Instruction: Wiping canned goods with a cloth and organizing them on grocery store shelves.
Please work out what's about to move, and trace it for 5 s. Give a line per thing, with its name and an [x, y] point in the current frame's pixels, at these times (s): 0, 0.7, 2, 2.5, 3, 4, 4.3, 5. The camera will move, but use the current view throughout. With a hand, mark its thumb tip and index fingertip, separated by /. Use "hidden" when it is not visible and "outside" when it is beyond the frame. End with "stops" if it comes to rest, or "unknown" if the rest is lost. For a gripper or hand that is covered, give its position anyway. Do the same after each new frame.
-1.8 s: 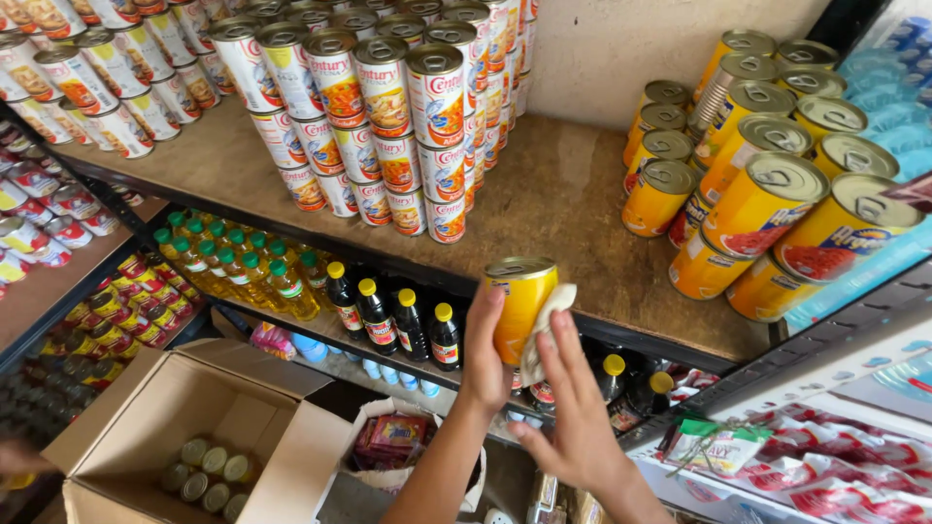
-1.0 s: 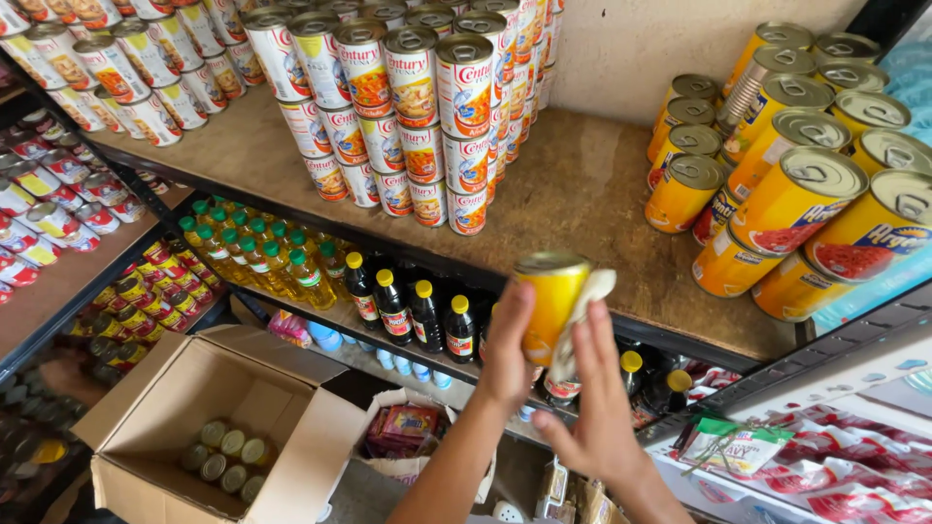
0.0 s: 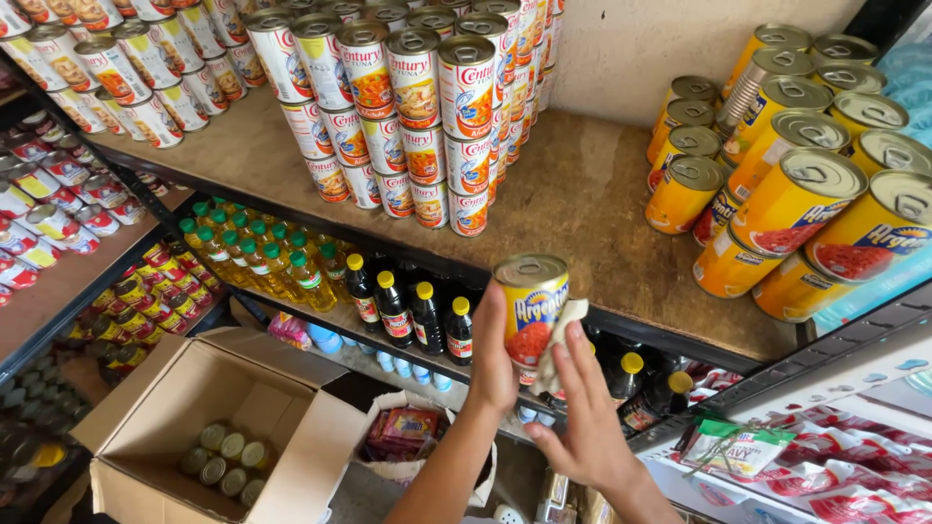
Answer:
yellow Argentina can: [532, 310] [557, 332] [569, 317] [560, 327] [544, 297] [550, 302] [545, 304] [579, 334]
small white cloth: [559, 339] [593, 324] [604, 293] [599, 317] [560, 321] [563, 327] [562, 334] [627, 295]
left hand: [494, 295]/[529, 272] [543, 320]/[560, 286] [563, 311]/[567, 278] [560, 330]/[549, 272] [516, 285]/[539, 261] [529, 289]/[547, 268] [510, 284]/[560, 267] [591, 338]/[579, 281]
right hand: [527, 422]/[557, 346] [546, 412]/[595, 322] [566, 379]/[612, 289] [552, 411]/[608, 311] [523, 416]/[556, 329] [536, 408]/[561, 333] [535, 415]/[561, 336] [576, 379]/[647, 274]

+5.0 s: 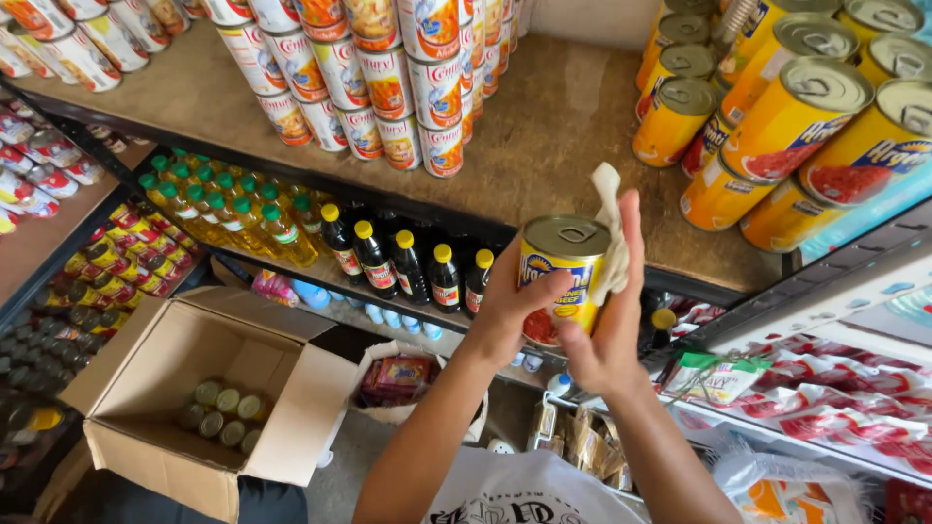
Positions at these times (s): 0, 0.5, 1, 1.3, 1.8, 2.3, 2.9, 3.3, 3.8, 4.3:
yellow Argentina can: [561, 281] [551, 264] [543, 269] [549, 260] [535, 245] [529, 241] [514, 236] [512, 228] [515, 233] [535, 229]
small white cloth: [610, 236] [590, 233] [600, 273] [536, 283] [529, 287] [532, 275] [581, 235] [561, 253] [569, 218] [587, 217]
left hand: [573, 284]/[561, 225] [512, 238]/[547, 230] [589, 317]/[549, 220] [568, 266]/[550, 212] [540, 257]/[531, 201] [553, 257]/[527, 199] [524, 222]/[510, 199] [463, 192]/[511, 199] [493, 206]/[524, 209] [513, 205]/[551, 211]
right hand: [556, 326]/[632, 212] [571, 312]/[600, 218] [600, 286]/[601, 262] [548, 305]/[525, 279] [536, 336]/[526, 281] [548, 310]/[541, 256] [585, 242]/[602, 240] [548, 271]/[545, 270] [563, 227]/[552, 232] [566, 228]/[556, 235]

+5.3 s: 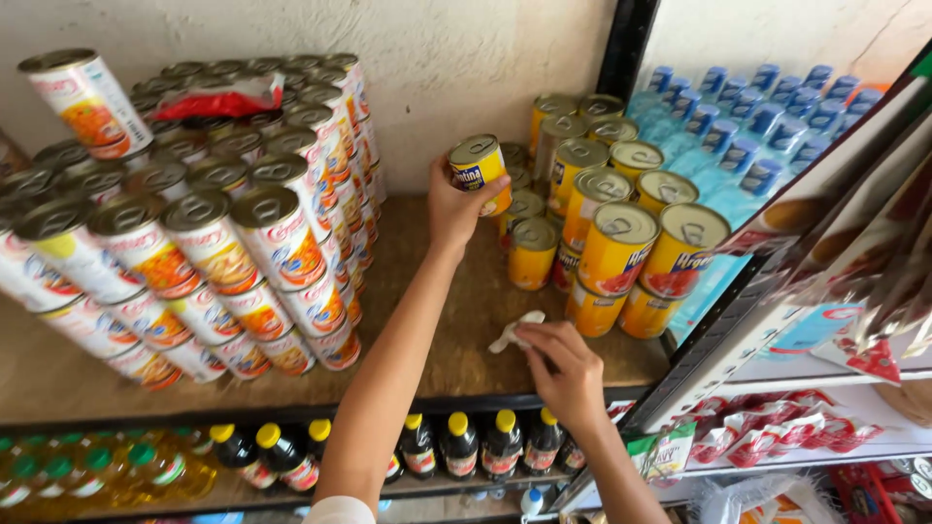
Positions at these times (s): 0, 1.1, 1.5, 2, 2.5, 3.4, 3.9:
yellow Argentina can: [479, 175] [541, 297] [551, 297] [462, 358] stops
small white cloth: [515, 332] [540, 411] [546, 423] [433, 489] outside outside outside
left hand: [514, 180]/[461, 153] [566, 331]/[521, 271] [576, 324]/[518, 266] [392, 488]/[400, 470] outside outside outside
right hand: [526, 341]/[517, 333] [553, 415]/[552, 407] [555, 425]/[557, 414] [450, 481]/[456, 452] outside outside outside

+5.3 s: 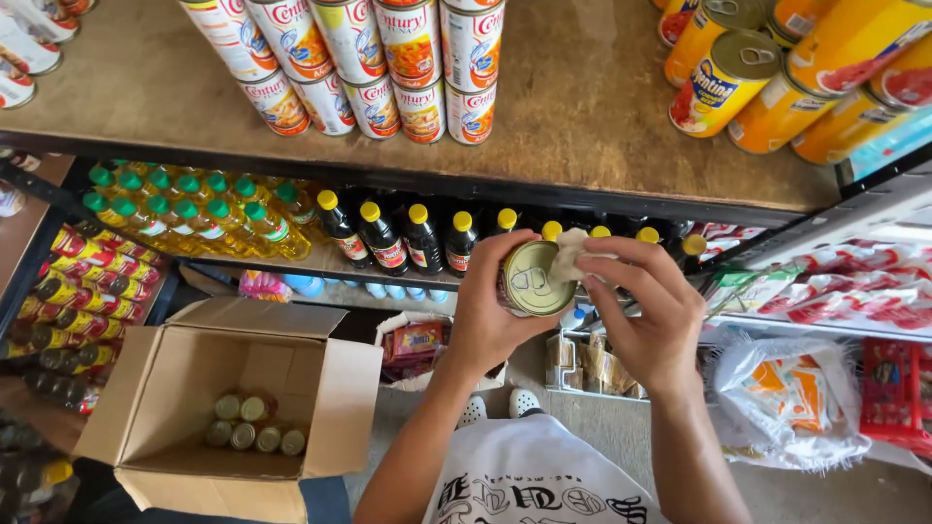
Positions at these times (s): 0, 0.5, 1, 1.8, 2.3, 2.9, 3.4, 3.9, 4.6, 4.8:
small white cloth: [569, 256] [621, 277] [598, 270] [524, 259] [520, 262] [542, 262] [555, 256] [536, 274] [511, 266] [491, 275]
yellow Argentina can: [534, 278] [482, 271] [526, 287] [508, 270] [520, 261] [526, 259] [528, 257] [510, 236] [508, 248] [499, 243]
left hand: [570, 307]/[531, 237] [501, 261]/[487, 263] [535, 320]/[530, 249] [517, 275]/[504, 233] [536, 275]/[517, 224] [544, 272]/[523, 218] [546, 272]/[525, 218] [530, 251]/[497, 194] [530, 260]/[496, 210] [515, 259]/[486, 204]
right hand: [585, 274]/[583, 265] [634, 286]/[643, 275] [612, 274]/[618, 261] [524, 254]/[511, 250] [526, 244]/[516, 243] [534, 276]/[521, 268] [552, 243]/[543, 241] [529, 264]/[523, 257] [523, 264]/[507, 265] [506, 272]/[495, 272]

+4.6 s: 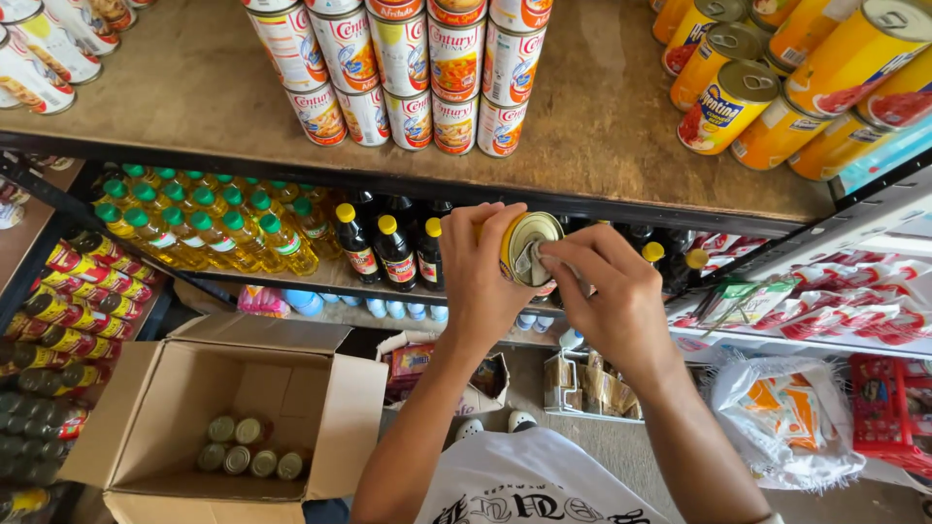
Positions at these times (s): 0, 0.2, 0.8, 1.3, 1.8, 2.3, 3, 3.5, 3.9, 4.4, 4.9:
small white cloth: [543, 258] [525, 265] [530, 265] [527, 262] [541, 283] [568, 256] [502, 277] [505, 280] [516, 261] [514, 237] [531, 207]
yellow Argentina can: [530, 249] [521, 245] [532, 245] [530, 250] [525, 244] [530, 256] [509, 243] [485, 248] [495, 235] [512, 237] [517, 254]
left hand: [553, 258]/[526, 209] [537, 258]/[517, 204] [541, 268]/[531, 206] [548, 264]/[527, 213] [535, 259]/[521, 207] [551, 272]/[527, 210] [467, 222]/[503, 217] [454, 227]/[475, 204] [468, 226]/[471, 199] [473, 217]/[501, 211] [487, 233]/[512, 228]
right hand: [554, 256]/[540, 256] [539, 263]/[529, 263] [534, 262]/[521, 260] [537, 248]/[522, 253] [531, 278]/[519, 271] [557, 246]/[544, 240] [523, 312]/[505, 316] [517, 332]/[503, 308] [512, 359]/[511, 280] [502, 344]/[508, 253] [522, 335]/[527, 223]

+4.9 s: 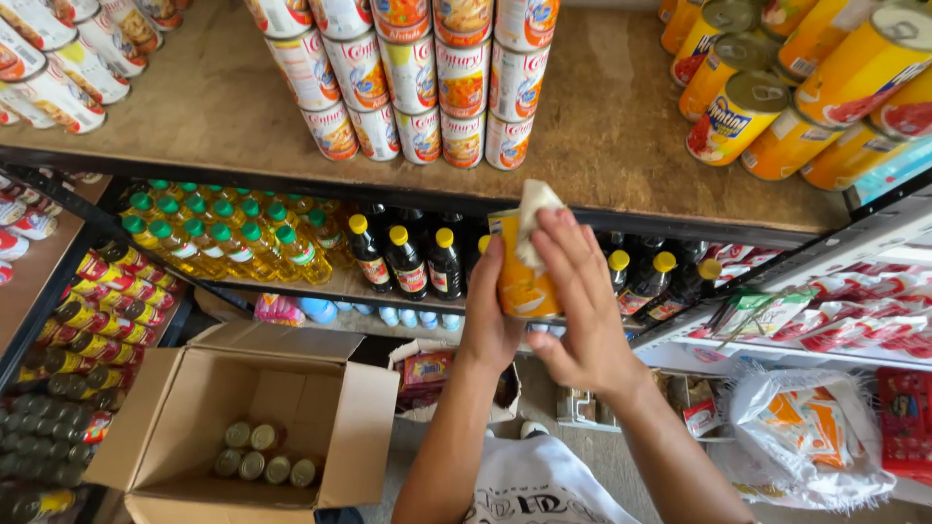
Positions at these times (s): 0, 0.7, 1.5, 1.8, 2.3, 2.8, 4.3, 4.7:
small white cloth: [534, 217] [530, 239] [508, 256] [508, 280] [500, 277] [514, 276] [559, 256] [571, 238]
yellow Argentina can: [524, 262] [519, 247] [506, 241] [505, 239] [504, 246] [524, 248] [541, 284] [546, 282]
left hand: [494, 242]/[518, 236] [483, 230]/[503, 214] [488, 236]/[495, 210] [470, 228]/[513, 200] [474, 242]/[504, 236] [495, 239]/[503, 230] [515, 259]/[543, 251] [506, 246]/[544, 244]
right hand: [526, 346]/[531, 233] [505, 358]/[516, 258] [495, 368]/[507, 270] [493, 390]/[505, 302] [489, 388]/[497, 294] [507, 372]/[508, 292] [550, 372]/[557, 274] [572, 342]/[574, 248]

